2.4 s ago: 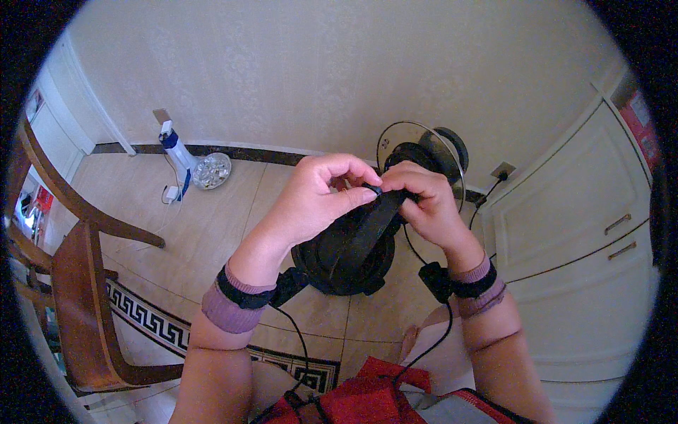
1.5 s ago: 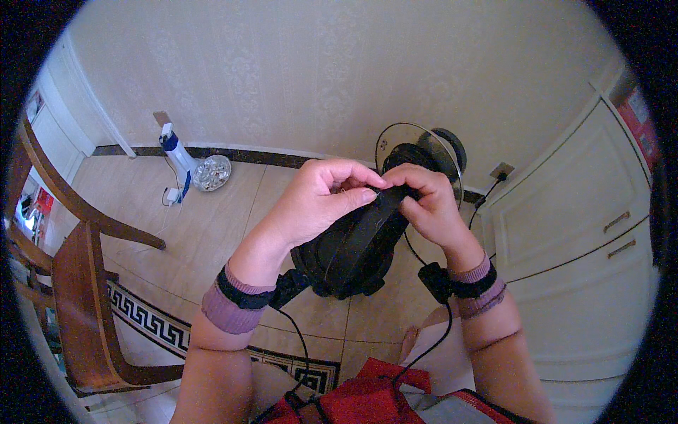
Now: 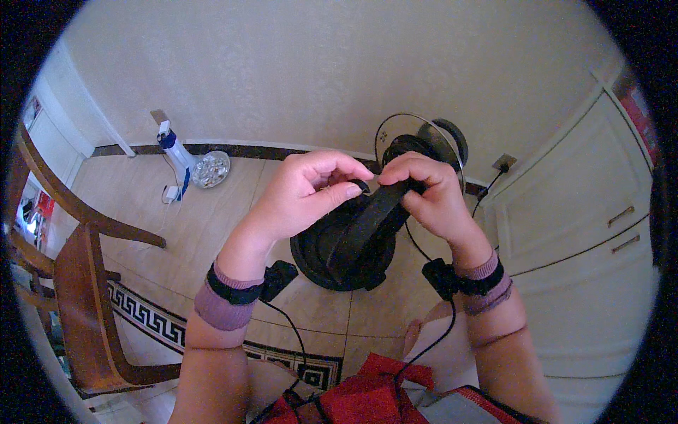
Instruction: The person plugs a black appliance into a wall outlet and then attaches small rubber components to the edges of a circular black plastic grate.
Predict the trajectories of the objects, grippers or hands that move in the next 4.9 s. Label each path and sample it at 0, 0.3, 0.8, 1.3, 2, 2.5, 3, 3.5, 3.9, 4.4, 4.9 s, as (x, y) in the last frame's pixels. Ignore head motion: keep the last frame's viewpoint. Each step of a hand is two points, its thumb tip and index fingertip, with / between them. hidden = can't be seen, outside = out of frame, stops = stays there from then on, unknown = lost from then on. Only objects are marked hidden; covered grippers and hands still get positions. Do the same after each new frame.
round black perforated grate: (373, 226) (375, 222) (381, 202) (383, 207) (331, 198) (344, 194) (347, 175) (341, 178) (327, 176) (326, 188) (316, 138)
small black rubber foot: (360, 188) (345, 179) (323, 176) (343, 161) hidden hidden (269, 117) (331, 143) (367, 160) (368, 175) (375, 177)
left hand: (356, 193)/(365, 177) (341, 165)/(352, 159) (309, 162)/(327, 162) (338, 159)/(345, 152) (256, 105)/(267, 103) (263, 109)/(276, 106) (266, 124)/(262, 83) (325, 144)/(319, 119) (352, 154)/(350, 142) (362, 160)/(357, 157) (348, 155)/(342, 137)
right hand: (405, 192)/(388, 180) (407, 181)/(392, 168) (424, 148)/(423, 139) (411, 151)/(403, 141) (405, 156)/(389, 145) (407, 161)/(392, 141) (408, 153)/(398, 139) (398, 162)/(399, 130) (385, 162)/(382, 129) (375, 177)/(373, 162) (376, 179)/(375, 169)

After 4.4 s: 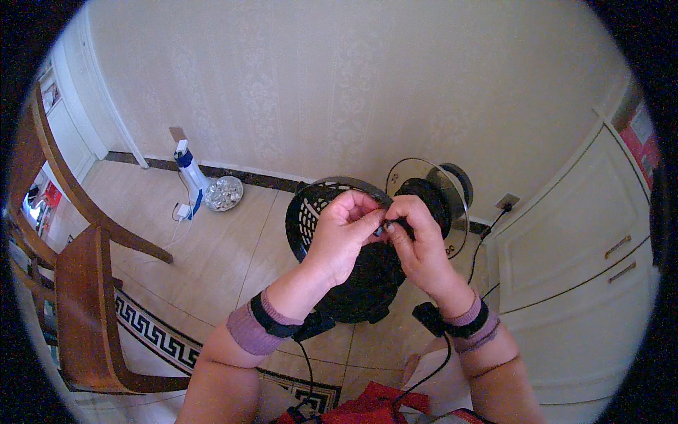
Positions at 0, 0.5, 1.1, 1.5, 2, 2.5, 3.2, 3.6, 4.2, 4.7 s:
round black perforated grate: (344, 235) (340, 188) (357, 192) (364, 182) (368, 188) (368, 193) (357, 200) (352, 187) (344, 197) (353, 182)
small black rubber foot: (385, 226) (391, 231) (398, 215) (394, 219) (408, 215) (407, 221) (397, 219) (399, 221) (401, 222) (395, 226)
left hand: (381, 212)/(376, 208) (368, 207)/(364, 189) (357, 205)/(366, 183) (380, 228)/(378, 185) (387, 223)/(389, 205) (388, 230)/(390, 208) (388, 228)/(388, 205) (390, 226)/(388, 206) (391, 227)/(384, 206) (384, 228)/(380, 214)
right hand: (391, 228)/(391, 214) (392, 232)/(393, 224) (396, 220)/(400, 206) (395, 220)/(396, 210) (411, 216)/(413, 207) (407, 225)/(414, 215) (404, 229)/(406, 216) (407, 226)/(409, 217) (407, 230)/(410, 216) (406, 231)/(405, 223)

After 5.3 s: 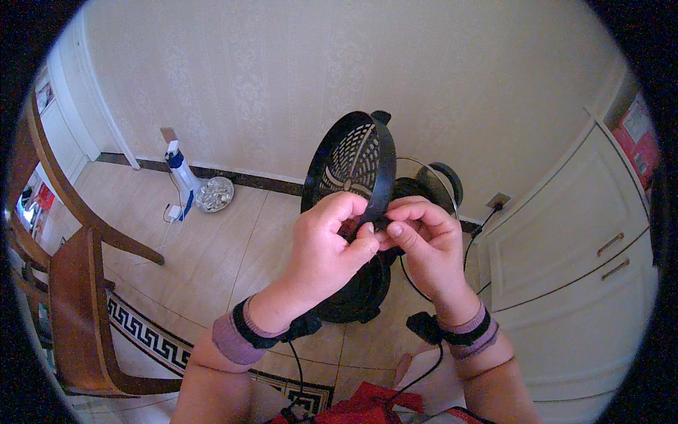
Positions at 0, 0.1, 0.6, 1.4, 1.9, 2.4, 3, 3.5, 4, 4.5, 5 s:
round black perforated grate: (349, 177) (348, 178) (341, 194) (344, 205) (333, 212) (331, 228) (332, 235) (324, 236) (332, 233) (336, 231) (330, 238)
small black rubber foot: (382, 225) (380, 227) (384, 228) (389, 228) (388, 228) (388, 228) (386, 232) (388, 232) (393, 231) (398, 233) (395, 227)
left hand: (368, 226)/(361, 217) (367, 227)/(361, 219) (367, 226)/(370, 217) (369, 228)/(375, 220) (369, 232)/(372, 224) (368, 231)/(368, 224) (367, 234)/(361, 232) (374, 238)/(366, 238) (376, 235)/(370, 230) (374, 237)/(375, 232) (375, 233)/(369, 230)
right hand: (391, 227)/(390, 219) (389, 230)/(389, 223) (390, 228)/(392, 226) (394, 232)/(395, 231) (394, 230)/(395, 229) (396, 230)/(396, 224) (394, 233)/(395, 228) (398, 235)/(398, 228) (400, 237)/(401, 229) (405, 235)/(405, 228) (397, 243)/(398, 224)

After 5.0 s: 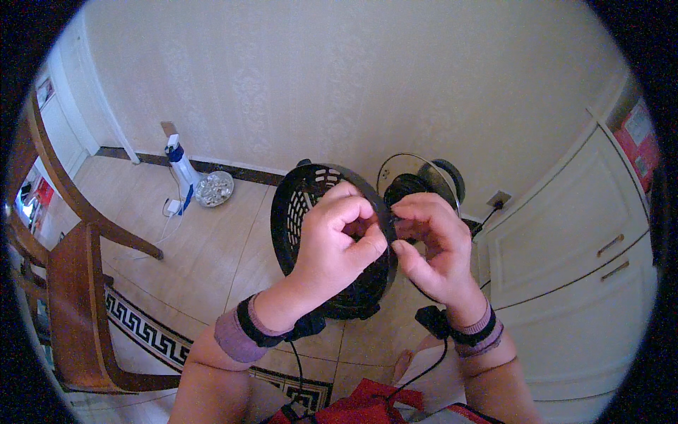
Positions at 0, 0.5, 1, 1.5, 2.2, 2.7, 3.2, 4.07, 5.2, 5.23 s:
round black perforated grate: (333, 231) (356, 231) (377, 193) (352, 191) (361, 193) (380, 215) (380, 219) (377, 217) (360, 176) (361, 176)
small black rubber foot: (398, 222) (408, 220) (406, 214) (401, 213) (414, 213) (410, 219) (397, 223) stops
left hand: (378, 227)/(372, 224) (389, 237)/(383, 220) (376, 228)/(381, 208) (380, 230)/(378, 209) (374, 225)/(368, 202) (388, 245)/(384, 218) (389, 248)/(381, 219) (381, 242)/(381, 217) (385, 230)/(380, 213) (385, 229)/(379, 212)
right hand: (401, 237)/(402, 218) (409, 216)/(408, 206) (412, 215)/(413, 205) (401, 224)/(409, 212) (417, 217)/(417, 200) (410, 221)/(413, 209) (403, 228)/(405, 219) (398, 234)/(399, 224) (397, 242)/(402, 224) (396, 242)/(401, 226)

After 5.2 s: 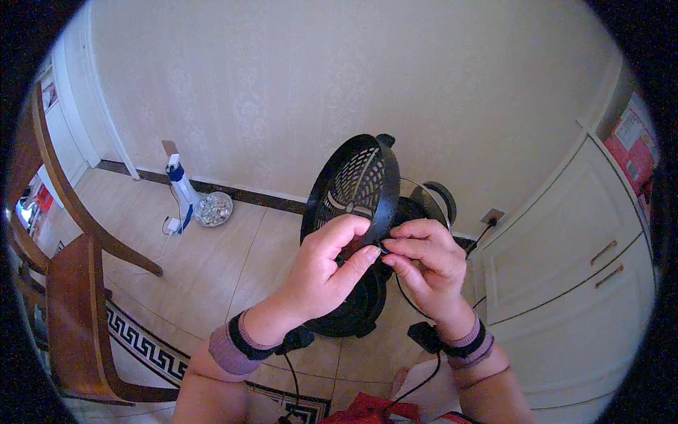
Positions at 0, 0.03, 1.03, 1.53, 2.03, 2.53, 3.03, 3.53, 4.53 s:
round black perforated grate: (351, 199) (352, 199) (345, 191) (339, 197) (339, 217) (337, 235) (332, 246) (328, 237) (316, 227)
left hand: (375, 248)/(370, 232) (374, 247)/(369, 232) (366, 253)/(364, 240) (372, 254)/(370, 239) (366, 246)/(368, 233) (363, 250)/(368, 242) (363, 247)/(359, 242) stops
right hand: (386, 259)/(390, 242) (385, 259)/(389, 243) (389, 259)/(387, 252) (391, 255)/(392, 247) (394, 250)/(392, 242) (391, 251)/(389, 245) (387, 252)/(388, 244) (375, 270)/(390, 234) (374, 268)/(386, 217)

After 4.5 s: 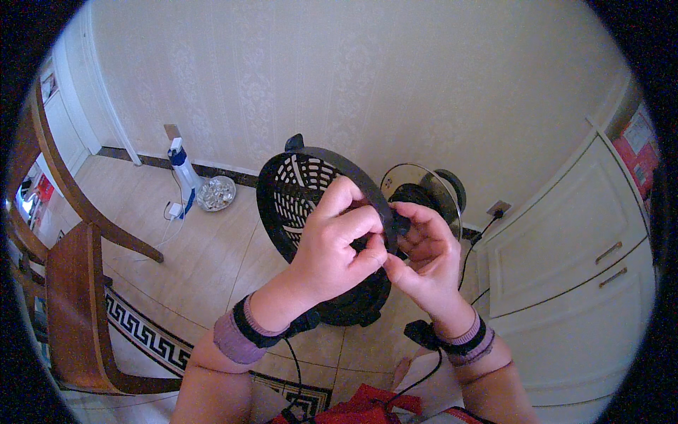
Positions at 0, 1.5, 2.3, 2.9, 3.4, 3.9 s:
round black perforated grate: (325, 214) (337, 199) (336, 222) (323, 228) (323, 232) (353, 196)
small black rubber foot: (400, 224) (406, 239) (395, 228) (400, 222) (397, 215) (394, 214)
left hand: (375, 235)/(372, 231) (378, 255)/(378, 251) (370, 243)/(370, 242) (382, 239)/(384, 232) (372, 232)/(368, 226) (377, 224)/(371, 199)
right hand: (384, 259)/(398, 205) (414, 233)/(408, 232) (369, 286)/(370, 229) (374, 273)/(376, 217) (381, 264)/(398, 194) (383, 247)/(409, 186)

